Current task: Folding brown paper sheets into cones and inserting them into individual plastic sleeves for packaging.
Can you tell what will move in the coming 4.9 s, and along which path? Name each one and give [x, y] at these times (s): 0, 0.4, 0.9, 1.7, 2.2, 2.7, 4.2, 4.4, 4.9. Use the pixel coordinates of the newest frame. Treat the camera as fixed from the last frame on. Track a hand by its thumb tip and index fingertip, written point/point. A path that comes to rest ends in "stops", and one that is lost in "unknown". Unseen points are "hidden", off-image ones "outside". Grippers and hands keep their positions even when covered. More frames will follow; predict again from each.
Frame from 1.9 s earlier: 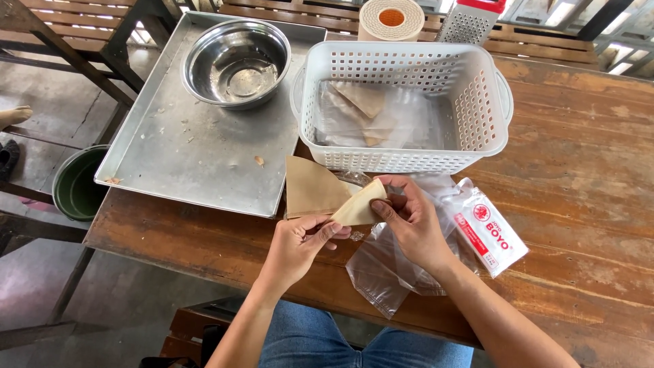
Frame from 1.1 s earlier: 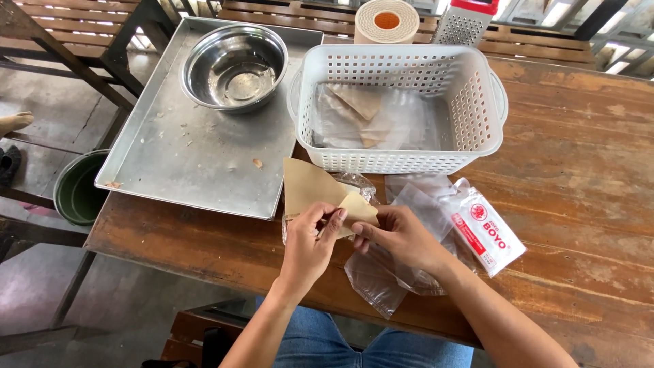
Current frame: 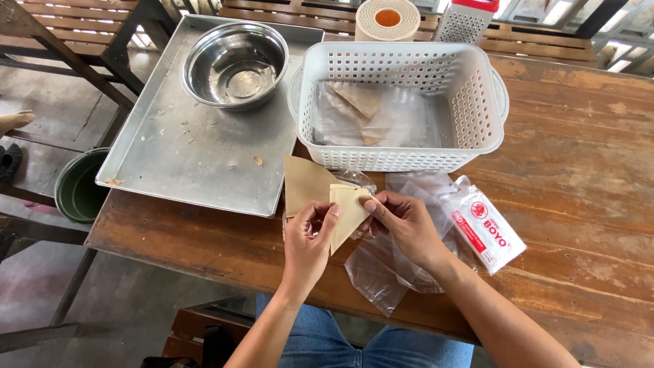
brown paper sheet: [346, 212] [346, 210] [348, 216] [345, 217] [345, 205] [325, 192] [458, 180] [451, 184] [454, 199]
clear plastic sleeve: [380, 268] [380, 268] [380, 268] [380, 268] [380, 268] [390, 260] [397, 260] stops
left hand: [338, 209]/[341, 216] [335, 207]/[341, 215] [335, 211]/[340, 225] [370, 207]/[365, 214] [352, 191]/[351, 202] [333, 179]/[335, 180] [401, 220]/[400, 203] [391, 223]/[391, 205] [406, 228]/[405, 208]
right hand: [362, 203]/[362, 217] [362, 202]/[360, 217] [365, 202]/[368, 219] [363, 210]/[369, 228] [343, 231]/[352, 240] [347, 261]/[348, 264] [470, 187]/[473, 193] [462, 192]/[462, 192] [471, 207]/[472, 203]

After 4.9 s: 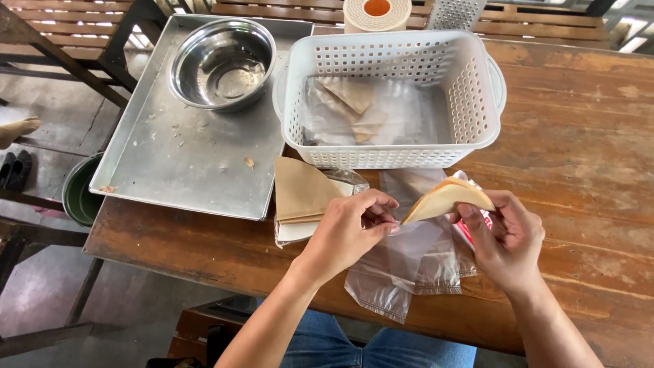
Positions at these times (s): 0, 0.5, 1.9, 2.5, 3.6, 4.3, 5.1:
brown paper sheet: [448, 198] [447, 194] [409, 199] [394, 226] [370, 268] [388, 233] [393, 241]
clear plastic sleeve: [386, 268] [389, 269] [398, 264] [380, 283] [375, 274] [406, 234] [406, 240]
left hand: [397, 230]/[396, 209] [404, 234]/[402, 208] [408, 235]/[394, 237] [407, 232]/[402, 238] [400, 222]/[402, 222] [400, 257]/[397, 247] [401, 253]/[395, 262]
right hand: [464, 207]/[467, 202] [469, 207]/[473, 200] [432, 202]/[423, 208] [410, 227]/[407, 227] [389, 259]/[379, 246] [413, 237]/[414, 232] [426, 223]/[427, 217]

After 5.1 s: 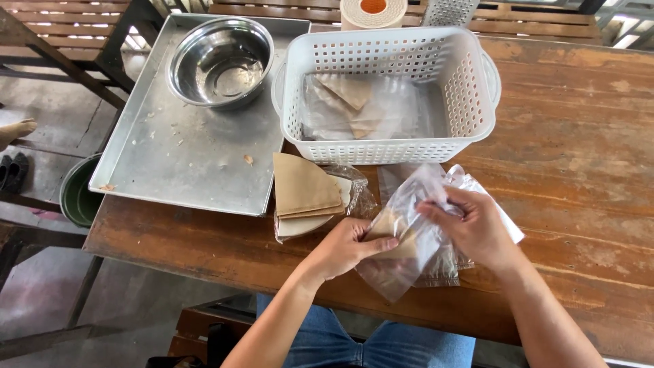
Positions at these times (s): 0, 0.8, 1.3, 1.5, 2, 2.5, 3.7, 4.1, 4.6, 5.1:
brown paper sheet: [391, 235] [369, 242] [376, 242] [405, 191] [376, 111] [355, 96] stops
clear plastic sleeve: [405, 233] [393, 239] [398, 237] [442, 185] [404, 71] [366, 107] stops
clear plastic sleeve: [421, 238] [421, 238] [421, 238] [421, 238] [421, 238] [421, 238] [404, 219] [383, 248] [362, 259] [358, 276]
left hand: [400, 244]/[394, 253] [365, 258]/[374, 255] [361, 261]/[363, 265] [317, 220]/[334, 227] [330, 245]/[339, 246] [334, 245]/[339, 246] [348, 247]/[347, 222] [387, 237]/[391, 240] [362, 242]/[362, 248] [369, 240]/[369, 246]
right hand: [424, 215]/[425, 209] [445, 229]/[433, 236] [438, 214]/[425, 205] [501, 171]/[497, 176] [412, 13]/[407, 27] [414, 67]/[429, 34] [410, 207]/[404, 185] [403, 228]/[399, 204] [382, 216]/[380, 226] [370, 243]/[369, 233]

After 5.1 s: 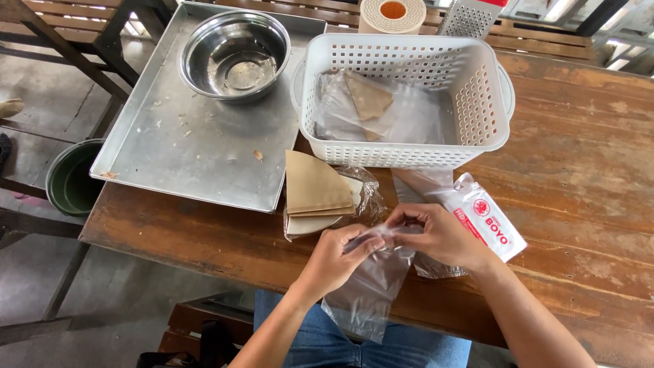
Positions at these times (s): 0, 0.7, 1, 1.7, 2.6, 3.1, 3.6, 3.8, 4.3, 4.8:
clear plastic sleeve: [370, 276] [363, 287] [366, 286] [367, 286] [378, 273] [387, 262] stops
brown paper sheet: [313, 184] [313, 184] [313, 184] [312, 184] [337, 170] [365, 208] [384, 202] [379, 211] [370, 215] [368, 210]
left hand: [384, 241]/[383, 247] [372, 258]/[374, 236] [375, 259]/[377, 237] [372, 258]/[377, 247] [386, 220]/[383, 202] [364, 210]/[309, 168] [369, 215]/[361, 222] [374, 214]/[373, 224] [356, 201]/[374, 195] [356, 203]/[375, 191]
right hand: [384, 244]/[382, 234] [337, 211]/[330, 198] [340, 211]/[333, 198] [348, 206]/[333, 201] [390, 181]/[388, 165] [413, 215]/[419, 204] [413, 196]/[415, 199] [402, 208]/[397, 199] [391, 230]/[371, 210] [381, 234]/[365, 208]

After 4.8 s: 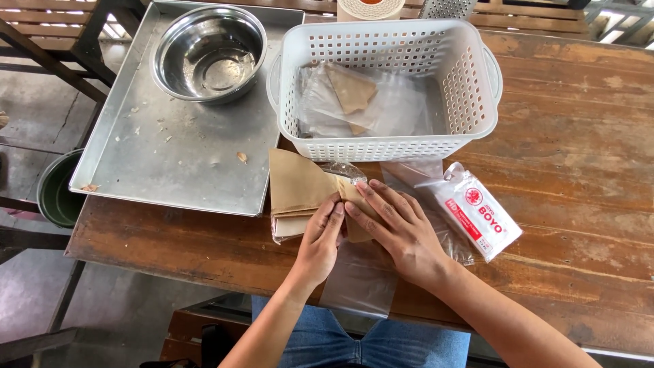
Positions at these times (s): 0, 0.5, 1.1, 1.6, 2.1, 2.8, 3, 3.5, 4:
clear plastic sleeve: [362, 266] [362, 266] [362, 266] [362, 266] [362, 266] [362, 266] [362, 266] [362, 266] [376, 262]
brown paper sheet: [354, 208] [380, 230] [387, 243] [389, 246] [386, 234] [376, 221] [367, 226] [350, 215] [397, 189]
left hand: [340, 202]/[360, 188] [366, 230]/[373, 193] [372, 233]/[381, 213] [375, 233]/[384, 229] [377, 226]/[382, 237] [365, 217]/[373, 227] [359, 216]/[359, 224] [338, 208]/[343, 219] [366, 231]/[354, 224]
right hand: [367, 232]/[350, 207] [376, 219]/[383, 190] [382, 202]/[380, 213] [377, 211]/[380, 214] [382, 201]/[383, 215] [378, 211]/[387, 230] [370, 223]/[379, 237] [375, 226]/[380, 240] [403, 196]/[407, 185]

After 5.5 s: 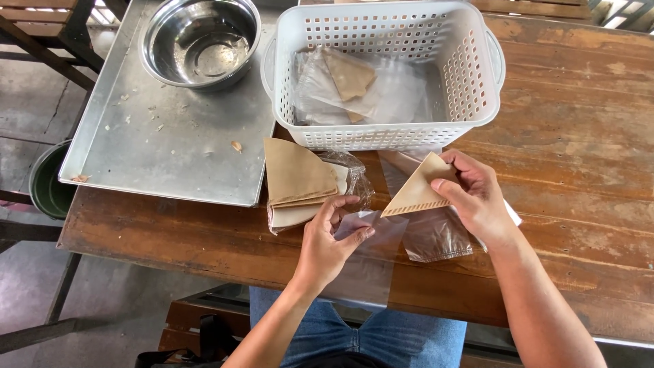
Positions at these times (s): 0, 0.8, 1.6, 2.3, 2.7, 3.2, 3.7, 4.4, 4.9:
clear plastic sleeve: [364, 258] [367, 260] [366, 259] [368, 260] [369, 260] [366, 258] [364, 254] [377, 226] [383, 230]
brown paper sheet: [420, 189] [393, 212] [371, 219] [367, 229] [359, 245] [354, 251] [356, 249] [369, 216] [365, 237]
left hand: [373, 234]/[359, 200] [379, 234]/[368, 201] [379, 230]/[363, 197] [377, 233]/[361, 200] [376, 229]/[360, 197] [368, 223]/[354, 198] [367, 220]/[357, 194] [381, 234]/[372, 224] [380, 243]/[375, 231]
right hand: [433, 183]/[429, 179] [401, 205]/[393, 197] [384, 203]/[383, 189] [383, 213]/[376, 209] [376, 228]/[373, 223] [368, 238]/[368, 226] [369, 236]/[362, 232] [385, 210]/[376, 193] [411, 183]/[411, 182]

